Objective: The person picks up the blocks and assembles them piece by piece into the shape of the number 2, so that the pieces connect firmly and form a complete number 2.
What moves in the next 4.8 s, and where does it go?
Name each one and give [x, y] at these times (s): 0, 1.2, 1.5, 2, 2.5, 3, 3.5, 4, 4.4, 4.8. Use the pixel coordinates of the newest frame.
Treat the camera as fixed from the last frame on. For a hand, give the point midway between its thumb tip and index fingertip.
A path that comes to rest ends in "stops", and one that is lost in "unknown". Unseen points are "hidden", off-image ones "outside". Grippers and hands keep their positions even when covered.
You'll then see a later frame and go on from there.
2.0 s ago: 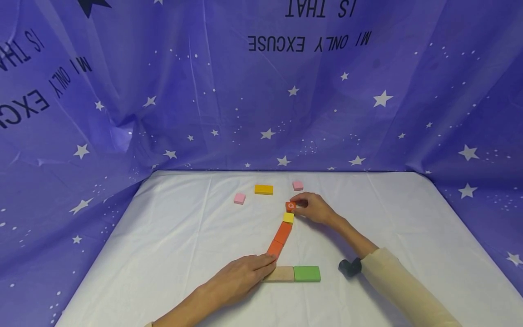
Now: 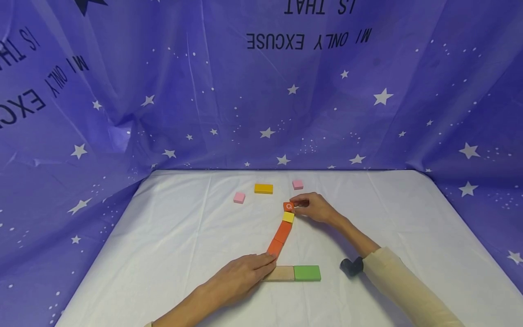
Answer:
pink square block: [297, 184] [297, 184] [297, 184] [297, 184] [298, 185] [293, 190] [288, 194] stops
right hand: [291, 208] [301, 186] [301, 183] [298, 184] [299, 186] [294, 190] [288, 195] stops

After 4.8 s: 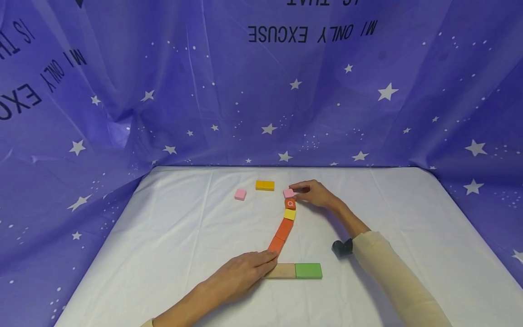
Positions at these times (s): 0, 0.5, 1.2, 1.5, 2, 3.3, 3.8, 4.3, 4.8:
left hand: [269, 271] [269, 271] [270, 271] [269, 271] [269, 271] [269, 270] [271, 268] [261, 214] [260, 190]

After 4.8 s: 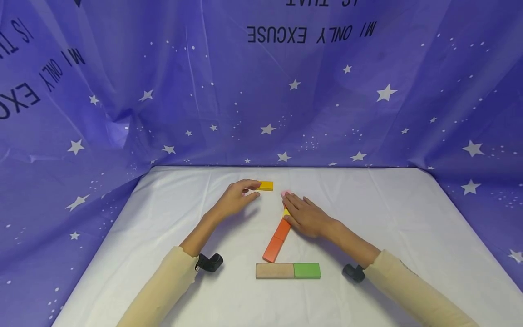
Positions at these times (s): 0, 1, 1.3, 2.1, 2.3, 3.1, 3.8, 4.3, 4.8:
left hand: [258, 190] [263, 183] [263, 183] [266, 185] [268, 186] [273, 189] stops

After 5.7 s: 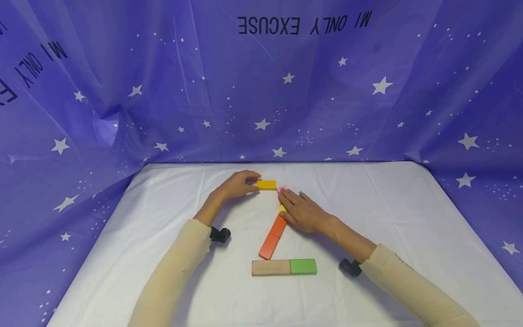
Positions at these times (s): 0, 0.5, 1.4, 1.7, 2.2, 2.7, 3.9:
pink square block: hidden [236, 189] [235, 190] [239, 187] [247, 185] [250, 185] [252, 185]
left hand: [258, 183] [238, 186] [234, 190] [238, 188] [246, 186] [249, 186] [251, 187]

